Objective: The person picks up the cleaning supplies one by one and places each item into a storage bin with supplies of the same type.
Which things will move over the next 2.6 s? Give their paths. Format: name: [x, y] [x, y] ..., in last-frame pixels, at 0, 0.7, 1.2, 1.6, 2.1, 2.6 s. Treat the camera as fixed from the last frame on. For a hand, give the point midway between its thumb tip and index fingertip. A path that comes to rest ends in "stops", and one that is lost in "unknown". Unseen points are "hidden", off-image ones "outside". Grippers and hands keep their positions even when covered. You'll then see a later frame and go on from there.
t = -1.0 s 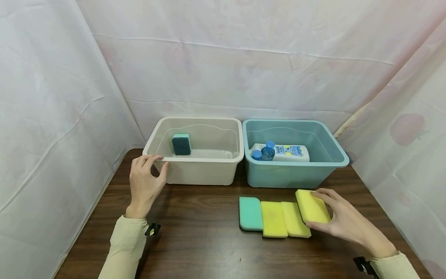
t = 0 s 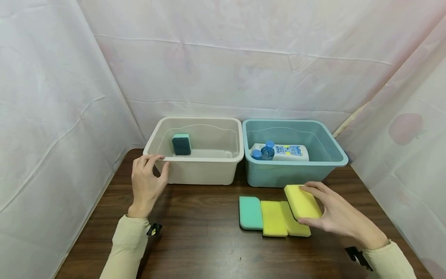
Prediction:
yellow sponge: [302, 202] [295, 197] [290, 193] [285, 188] [279, 185] [273, 182]
right hand: [299, 204] [291, 198] [287, 194] [282, 190] [277, 187] [270, 184]

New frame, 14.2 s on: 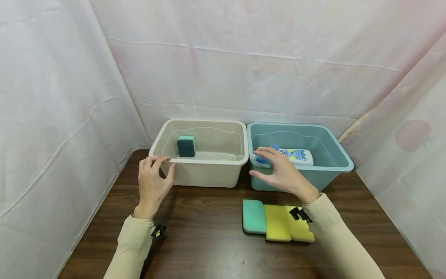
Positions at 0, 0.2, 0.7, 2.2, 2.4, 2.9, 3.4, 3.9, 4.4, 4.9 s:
right hand: [251, 164] [253, 166] [258, 171] [271, 192] [273, 195] [276, 203] [285, 210] [289, 215] [292, 220] [293, 223]

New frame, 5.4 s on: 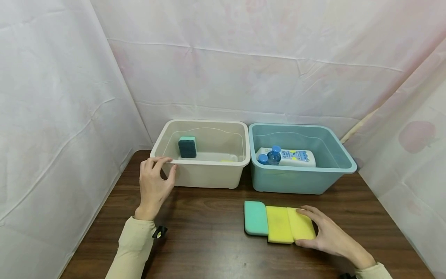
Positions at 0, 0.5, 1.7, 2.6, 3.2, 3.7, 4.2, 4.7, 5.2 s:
yellow sponge: [302, 225] [301, 225] [304, 225] [304, 223] [304, 221] [304, 218] [304, 217] [303, 214] [302, 211]
right hand: [296, 226] [296, 227] [300, 225] [301, 223] [301, 221] [301, 220] [301, 217] [301, 215] [299, 212]

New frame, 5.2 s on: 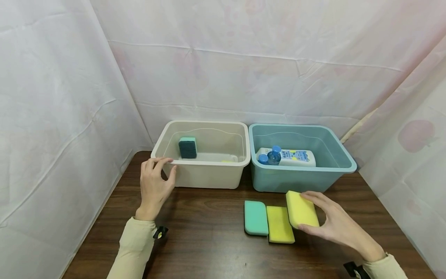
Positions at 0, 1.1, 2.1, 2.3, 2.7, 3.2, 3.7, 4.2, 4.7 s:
yellow sponge: [302, 210] [298, 205] [297, 202] [297, 199] [295, 197] [292, 194] [292, 190] [288, 187] [283, 183]
right hand: [300, 212] [296, 207] [295, 204] [295, 201] [293, 199] [290, 196] [290, 192] [286, 189] [281, 184]

